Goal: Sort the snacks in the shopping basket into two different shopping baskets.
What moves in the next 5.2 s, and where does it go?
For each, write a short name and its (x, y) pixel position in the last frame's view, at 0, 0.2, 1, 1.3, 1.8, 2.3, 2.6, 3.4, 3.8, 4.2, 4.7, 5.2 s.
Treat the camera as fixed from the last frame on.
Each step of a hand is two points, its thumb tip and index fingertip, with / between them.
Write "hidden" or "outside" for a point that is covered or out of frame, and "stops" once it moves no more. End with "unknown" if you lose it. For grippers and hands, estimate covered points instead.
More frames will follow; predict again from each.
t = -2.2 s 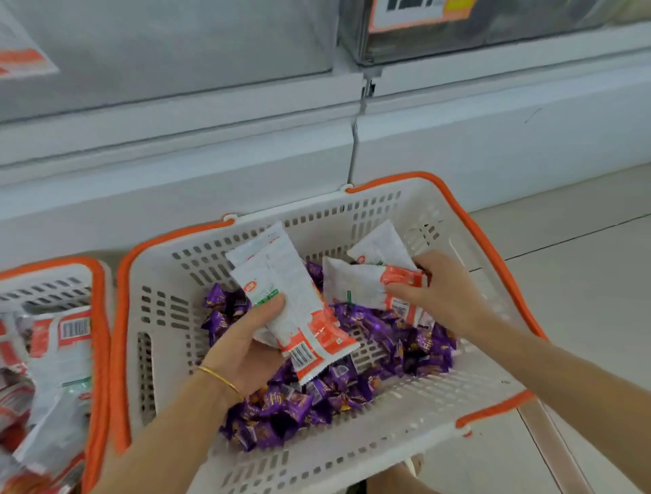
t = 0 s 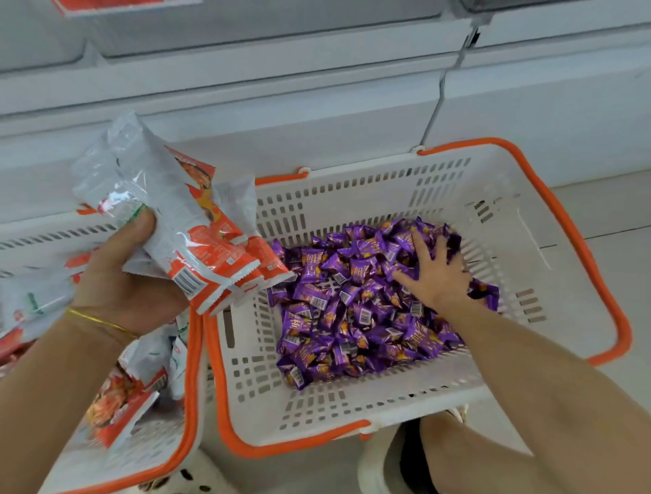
bunch of white and orange snack packets: hidden hidden (122, 239) (29, 332) (77, 324) stops
white and orange snack packet: hidden hidden (140, 260) outside hidden hidden hidden hidden hidden hidden hidden hidden
bunch of purple snack packets: hidden hidden hidden hidden hidden hidden hidden hidden hidden (326, 263) (279, 265) (280, 260)
right hand: (393, 270)/(418, 232) (354, 285)/(377, 250) (349, 299)/(361, 277) (245, 274)/(254, 245) (217, 285)/(219, 251) (278, 306)/(264, 261) (308, 324)/(305, 281) (358, 283)/(353, 262) (350, 288)/(340, 275) (335, 263)/(330, 258) (356, 300)/(339, 275) (370, 329)/(350, 287)

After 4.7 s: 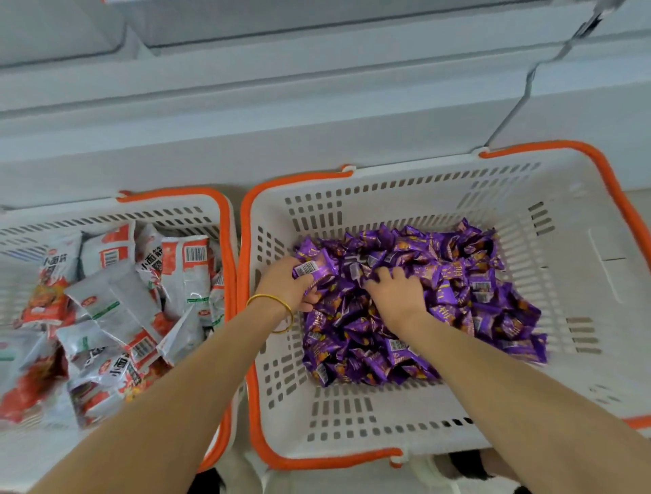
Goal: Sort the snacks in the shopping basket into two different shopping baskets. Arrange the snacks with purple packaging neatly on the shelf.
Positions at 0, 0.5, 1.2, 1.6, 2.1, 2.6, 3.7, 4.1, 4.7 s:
bunch of purple snack packets: (313, 266) (316, 263) (321, 291) (339, 291) (297, 251) (304, 250) (280, 173) (243, 152) (172, 46)
left hand: (308, 273)/(310, 270) (309, 269)/(310, 265) (316, 301)/(317, 289) (322, 265)/(345, 281) (304, 259)/(298, 241) (307, 260)/(300, 232) (234, 217)/(233, 172) (164, 86)/(267, 147) (150, 20)/(179, 21)
right hand: (389, 305)/(373, 276) (400, 336)/(383, 290) (403, 285)/(399, 277) (366, 270)/(360, 269) (359, 296)/(359, 278) (357, 248)/(361, 242) (334, 107)/(335, 113) (251, 132)/(250, 108) unknown

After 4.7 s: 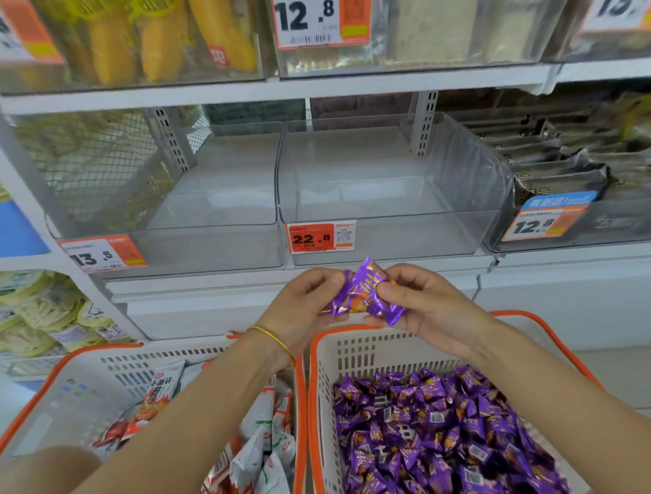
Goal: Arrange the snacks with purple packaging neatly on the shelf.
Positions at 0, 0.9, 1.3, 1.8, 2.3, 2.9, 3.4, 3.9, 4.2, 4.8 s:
clear plastic shelf bin: (387, 191) (398, 219) (398, 226) stops
bunch of purple snack packets: (364, 292) (443, 173) (330, 204) (316, 220) (318, 215) (315, 210) stops
left hand: (344, 278)/(354, 280) (361, 255)/(365, 258) (305, 207)/(292, 177) (280, 210)/(282, 170) (279, 206)/(280, 171) (278, 211)/(279, 170) (281, 206)/(280, 170) (290, 205)/(278, 169) (291, 204)/(278, 168) (284, 204)/(278, 168)
right hand: (378, 299)/(373, 291) (445, 173)/(456, 170) (324, 207)/(332, 199) (314, 227)/(319, 205) (315, 232)/(344, 203) (306, 223)/(327, 213) (308, 223)/(322, 218) (310, 224)/(321, 218) (310, 218)/(320, 218) (309, 218)/(322, 220)

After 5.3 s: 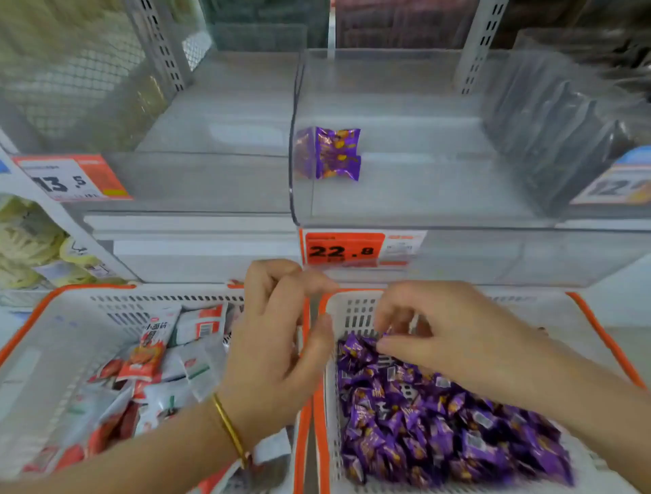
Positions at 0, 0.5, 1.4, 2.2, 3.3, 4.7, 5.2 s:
bunch of purple snack packets: hidden hidden (384, 353) (394, 371) (395, 348) (421, 305) (375, 134)
left hand: (328, 309)/(341, 277) (323, 366)/(340, 351) (361, 363)/(346, 356) (383, 328)/(402, 349) (380, 348)/(382, 332) (425, 338)/(404, 249) (325, 148)/(306, 94)
right hand: (367, 346)/(372, 331) (354, 378)/(349, 337) (376, 367)/(371, 338) (418, 382)/(373, 350) (420, 362)/(422, 336) (438, 382)/(437, 269) (375, 153)/(385, 117)

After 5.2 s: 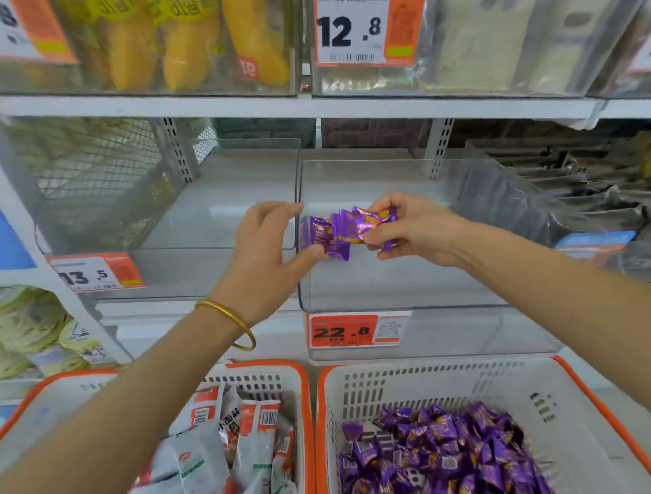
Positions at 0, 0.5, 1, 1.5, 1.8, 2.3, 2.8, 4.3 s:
bunch of purple snack packets: (361, 227) (340, 255) (338, 248) (338, 249) (333, 248) (329, 247) (331, 246) (330, 257)
left hand: (322, 243)/(305, 202) (317, 245)/(305, 207) (312, 246)/(306, 205) (316, 242)/(305, 205) (317, 242)/(306, 206) (316, 244)/(305, 205) (315, 241)/(304, 203) (333, 438)/(345, 437)
right hand: (362, 242)/(368, 215) (336, 264)/(337, 249) (340, 268)/(342, 241) (338, 267)/(353, 231) (331, 264)/(347, 231) (319, 259)/(337, 233) (321, 265)/(344, 230) (374, 483)/(367, 444)

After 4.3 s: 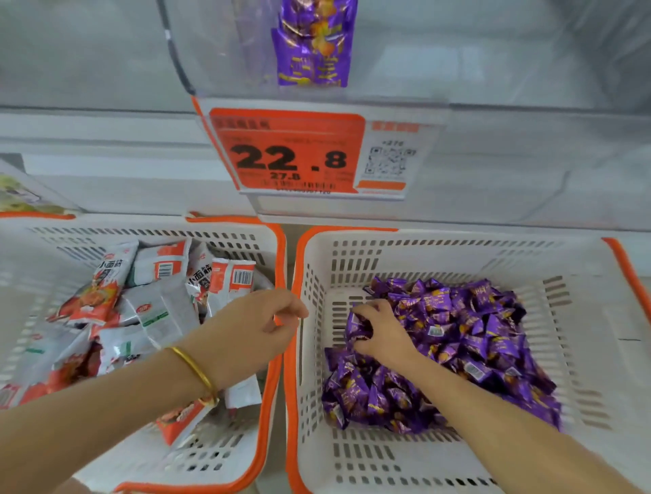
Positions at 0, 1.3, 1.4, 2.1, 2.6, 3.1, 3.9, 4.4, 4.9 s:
larger bunch of purple snack packets: (361, 326) (411, 363) (409, 362) (426, 369) (432, 437) hidden (415, 70) (321, 76) (300, 59)
left hand: (300, 312)/(316, 312) (374, 320)/(375, 278) (382, 325)/(379, 272) (341, 293)/(360, 271) (417, 414)/(429, 319) (525, 278)/(501, 51) outside outside outside
right hand: (354, 344)/(353, 309) (401, 319)/(386, 296) (400, 315)/(392, 297) (416, 354)/(415, 315) (387, 379)/(345, 371) unknown

